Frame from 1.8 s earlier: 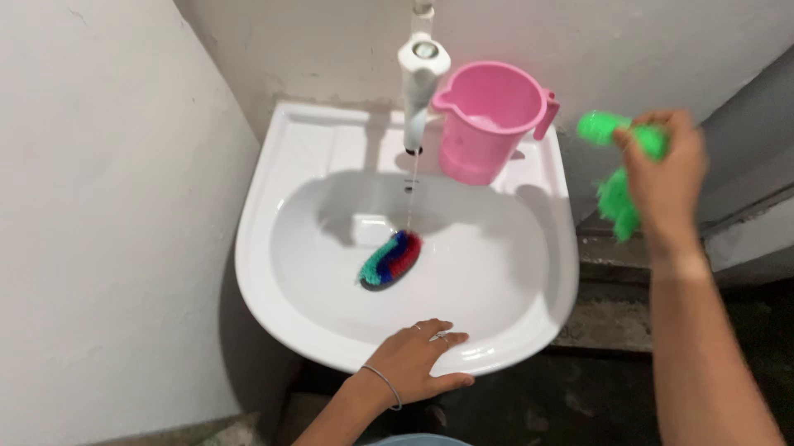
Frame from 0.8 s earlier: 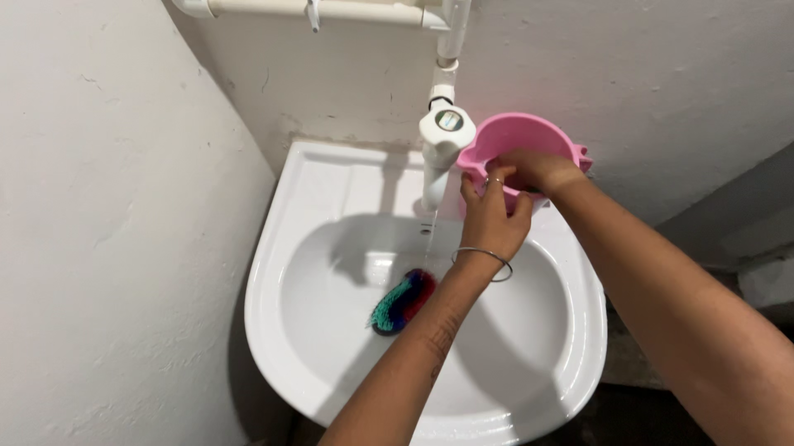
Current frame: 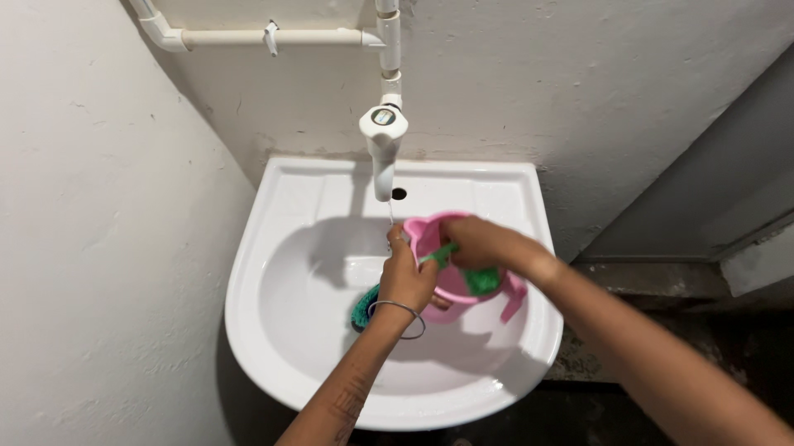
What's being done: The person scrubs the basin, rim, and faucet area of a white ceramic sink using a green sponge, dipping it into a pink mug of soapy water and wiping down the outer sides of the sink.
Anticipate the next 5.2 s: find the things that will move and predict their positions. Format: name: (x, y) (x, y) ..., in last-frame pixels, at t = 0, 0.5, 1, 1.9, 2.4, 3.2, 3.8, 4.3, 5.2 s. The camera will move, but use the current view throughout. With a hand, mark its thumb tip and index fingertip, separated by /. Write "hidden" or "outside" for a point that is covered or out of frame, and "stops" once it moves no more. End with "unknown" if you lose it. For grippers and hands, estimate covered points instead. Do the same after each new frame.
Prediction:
green sponge: (465, 270) (455, 279) (462, 270) (527, 286) (532, 282) (520, 220) (546, 246) (563, 242) (573, 323)
pink plastic mug: (454, 264) (437, 283) (426, 274) stops
left hand: (426, 265)/(400, 229) (407, 256)/(417, 240) (391, 263)/(390, 242) (512, 425)/(496, 341) (475, 436)/(486, 362) stops
right hand: (458, 258)/(442, 247) (463, 264)/(459, 249) (469, 253)/(460, 244) (518, 299)/(532, 271) (512, 305)/(520, 262) (518, 231)/(524, 199) (543, 233)/(543, 223) (558, 223)/(560, 222) (563, 297)/(562, 296)

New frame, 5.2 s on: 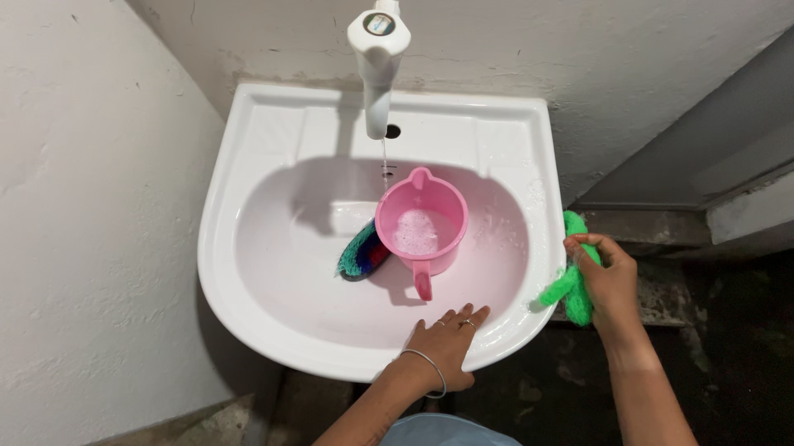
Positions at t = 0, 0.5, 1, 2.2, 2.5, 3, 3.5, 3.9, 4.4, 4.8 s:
green sponge: (574, 270) (560, 246) (565, 251) (544, 214) (527, 225) (553, 199) (545, 193) (506, 143) (492, 146) (496, 148)
left hand: (462, 383)/(485, 308) (463, 383)/(485, 308) (463, 381)/(484, 307) (467, 382)/(483, 308) (463, 383)/(482, 307) (466, 384)/(482, 308) (448, 333)/(453, 310) (263, 213)/(234, 181) (247, 231)/(237, 182) (244, 229)/(236, 182)
right hand: (567, 244)/(564, 242) (554, 236)/(571, 216) (558, 234)/(564, 223) (543, 226)/(537, 207) (530, 237)/(521, 216) (529, 216)/(553, 181) (530, 206)/(548, 171) (483, 158)/(503, 121) (481, 162)/(496, 129) (500, 161)/(498, 125)

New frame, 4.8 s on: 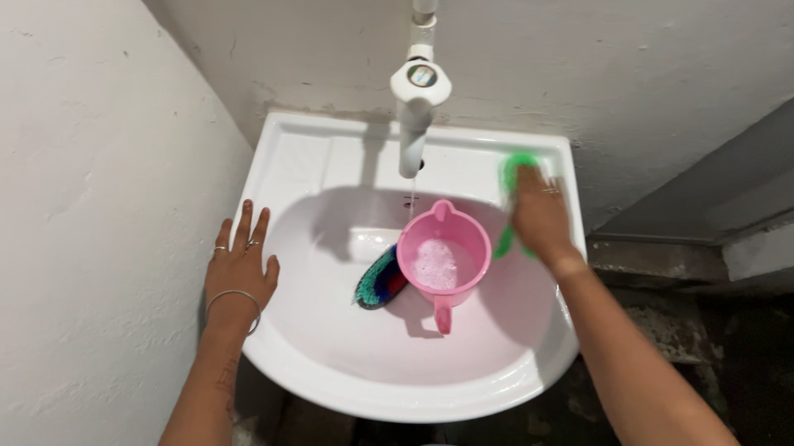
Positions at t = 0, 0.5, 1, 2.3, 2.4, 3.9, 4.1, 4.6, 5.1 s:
green sponge: (519, 186) (529, 176) (523, 193) (506, 165) (481, 158) (546, 167) (546, 184) (528, 170) (489, 186)
right hand: (523, 199)/(521, 164) (533, 189)/(533, 162) (512, 192)/(504, 159) (514, 178)/(495, 138) (488, 173)/(467, 136) (542, 180)/(561, 137) (553, 181)/(566, 137) (526, 181)/(541, 138) (504, 198)/(488, 160)

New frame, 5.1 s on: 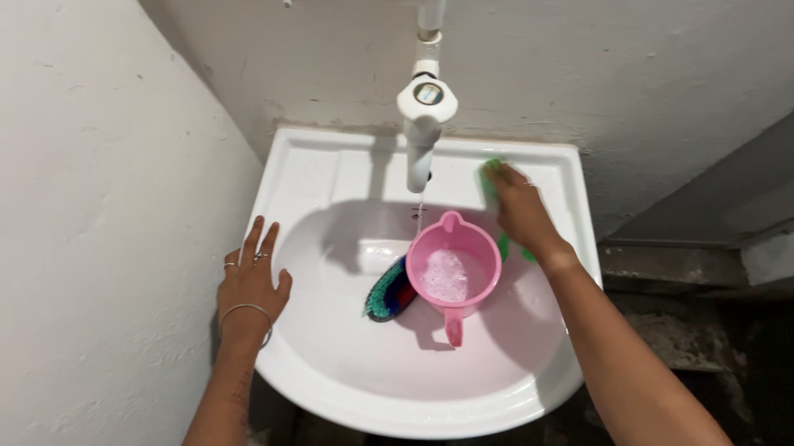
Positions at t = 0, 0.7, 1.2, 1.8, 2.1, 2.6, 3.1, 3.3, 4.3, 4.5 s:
green sponge: (500, 192) (491, 189) (572, 205) (567, 220) (465, 201) (460, 186) (472, 185) (513, 180) (505, 182) (495, 182)
right hand: (515, 204)/(498, 166) (513, 197)/(485, 166) (569, 205)/(587, 157) (573, 215)/(594, 182) (479, 213)/(466, 178) (472, 202)/(441, 181) (469, 197)/(433, 182) (516, 194)/(472, 168) (501, 196)/(461, 179) (448, 205)/(440, 185)

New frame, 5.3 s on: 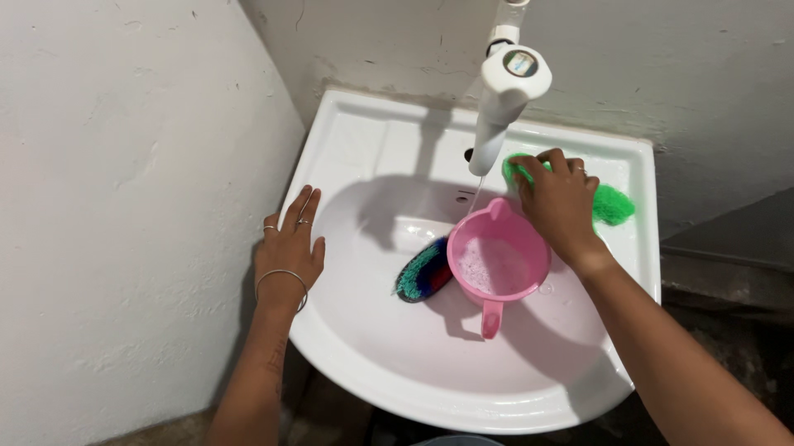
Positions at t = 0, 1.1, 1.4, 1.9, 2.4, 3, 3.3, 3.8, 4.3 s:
green sponge: (568, 188) (517, 180) (552, 175) (544, 177) (515, 163) (511, 189) (510, 179) (506, 176) (511, 156)
right hand: (521, 179)/(515, 161) (497, 181)/(476, 157) (515, 167)/(499, 148) (494, 172)/(489, 156) (479, 168)/(451, 140) (475, 182)/(450, 160) (474, 184)/(453, 151) (476, 175)/(448, 146) (472, 160)/(448, 133)

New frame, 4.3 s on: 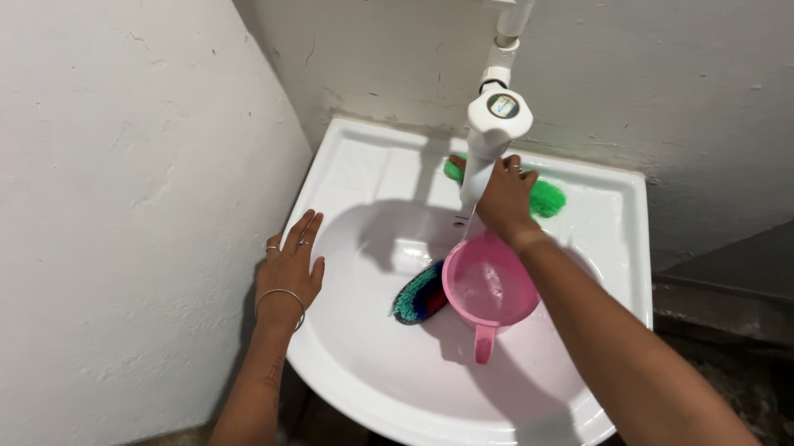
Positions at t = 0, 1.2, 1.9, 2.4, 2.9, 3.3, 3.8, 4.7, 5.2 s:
green sponge: (509, 186) (518, 189) (510, 182) (561, 189) (433, 152) (582, 188) (411, 142) (495, 196) (557, 206)
right hand: (471, 188)/(448, 161) (485, 202)/(463, 191) (466, 178)/(443, 163) (537, 187)/(511, 170) (434, 164)/(410, 147) (549, 187)/(535, 170) (405, 156)/(381, 133) (458, 206)/(459, 190) (516, 193)/(517, 173)

